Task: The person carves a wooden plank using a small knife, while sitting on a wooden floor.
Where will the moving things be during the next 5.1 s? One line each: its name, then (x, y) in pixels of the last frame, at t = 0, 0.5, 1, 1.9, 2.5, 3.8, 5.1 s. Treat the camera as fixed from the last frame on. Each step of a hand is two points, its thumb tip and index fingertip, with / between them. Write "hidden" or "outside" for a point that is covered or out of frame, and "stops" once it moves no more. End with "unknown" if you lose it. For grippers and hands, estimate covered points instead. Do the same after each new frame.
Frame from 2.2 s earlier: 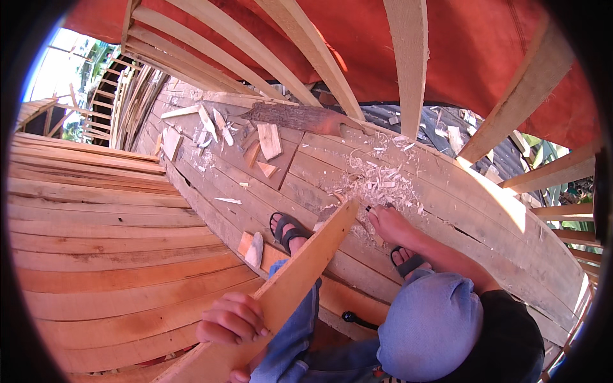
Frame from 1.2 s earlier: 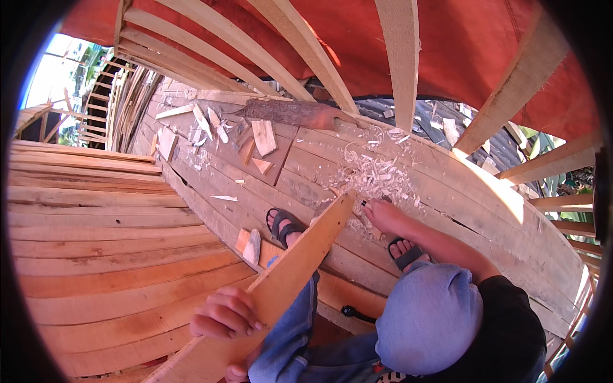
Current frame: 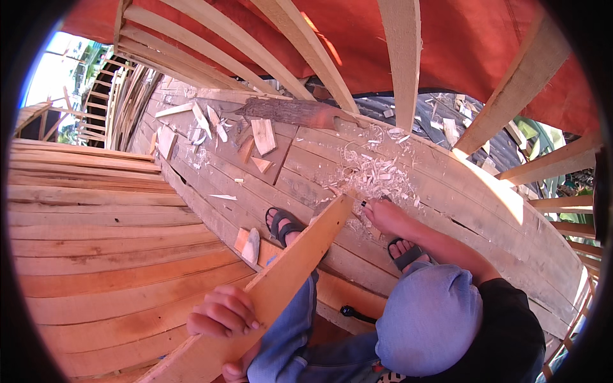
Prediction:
left hand: (237, 381)/(217, 341) (240, 377)/(221, 339) (239, 371)/(223, 334) (238, 372)/(221, 336) (241, 374)/(222, 337) (231, 371)/(217, 331) (231, 370)/(216, 329)
right hand: (356, 206)/(365, 206) (359, 208)/(367, 207) (361, 209)/(370, 209) (364, 210)/(372, 208) (367, 209)/(375, 207) (364, 208)/(371, 205) (369, 208)/(378, 206)

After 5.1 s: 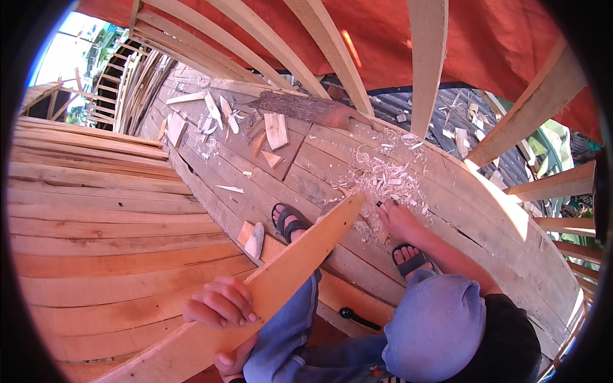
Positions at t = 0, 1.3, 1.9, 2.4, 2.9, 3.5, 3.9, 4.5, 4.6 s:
long curved wooden plank: (267, 288) (255, 284) (255, 283) (251, 284) (250, 281) (251, 283) stops
left hand: (234, 369)/(220, 325) (201, 338)/(200, 307) (203, 340)/(201, 307) (204, 330)/(202, 299) (202, 327)/(202, 297) (203, 329)/(201, 296) (203, 334)/(201, 300) (204, 340)/(202, 302) (205, 340)/(203, 302)

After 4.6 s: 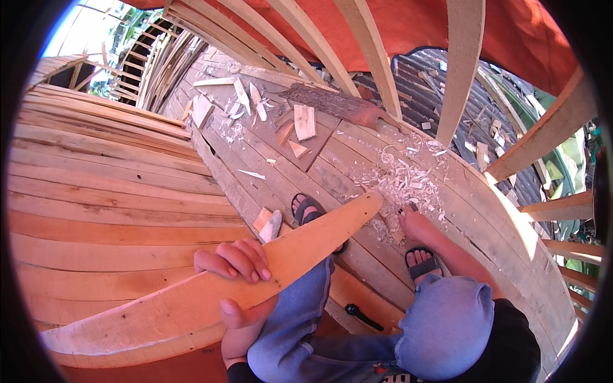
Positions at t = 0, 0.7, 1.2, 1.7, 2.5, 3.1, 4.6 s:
small knife: (400, 212) (393, 203) (389, 207) (395, 210) (394, 213) (390, 203) (397, 211)
left hand: (226, 312)/(226, 274) (215, 296)/(221, 266) (216, 301)/(219, 268) (217, 301)/(221, 268) (216, 301)/(219, 268) (220, 303)/(222, 268) (224, 304)/(229, 271)

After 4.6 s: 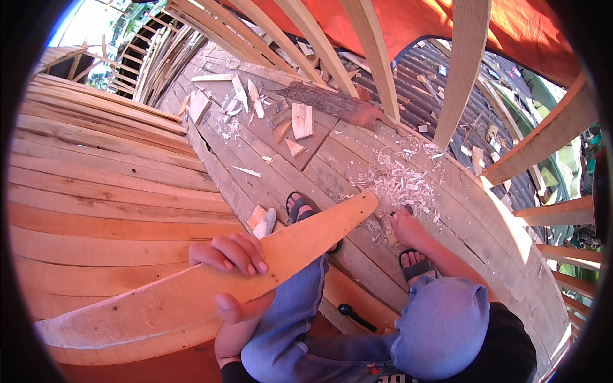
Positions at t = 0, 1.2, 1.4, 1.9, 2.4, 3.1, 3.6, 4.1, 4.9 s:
small knife: (392, 213) (394, 213) (396, 214) (389, 208) (386, 206) (380, 205) (391, 212) (391, 212) (388, 207)
left hand: (222, 300)/(226, 267) (223, 308)/(221, 266) (226, 303)/(225, 263) (213, 297)/(217, 264) (206, 299)/(213, 266) (204, 293)/(209, 265) (204, 293)/(213, 267) stops

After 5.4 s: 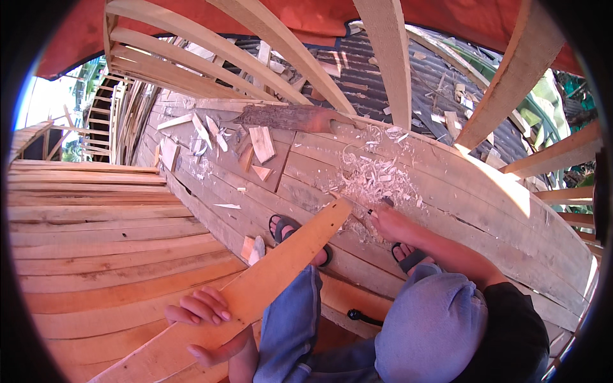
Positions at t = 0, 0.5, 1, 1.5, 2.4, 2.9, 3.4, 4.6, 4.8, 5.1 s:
long curved wooden plank: (243, 293) (244, 293) (241, 291) (240, 296) (223, 303) (222, 305) (223, 303) (219, 305) (220, 305) (223, 307)
small knife: (369, 211) (371, 212) (370, 206) (369, 203) (362, 194) (362, 199) (371, 204) (356, 193) (362, 195) (372, 206)
left hand: (189, 348)/(191, 319) (189, 348)/(191, 318) (189, 347)/(191, 317) (196, 350)/(195, 315) (197, 350)/(197, 315) (205, 354)/(198, 318) (203, 352)/(199, 315) (200, 349)/(199, 314) (205, 355)/(199, 318) (210, 355)/(202, 318)

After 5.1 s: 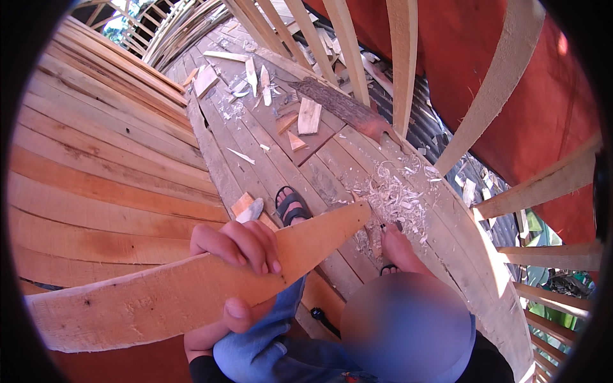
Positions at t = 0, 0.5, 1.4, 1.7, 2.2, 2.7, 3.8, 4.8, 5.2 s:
small knife: (381, 223) (375, 211) (375, 202) (379, 215) (380, 205) (383, 222) (386, 221) (378, 215) (380, 219)

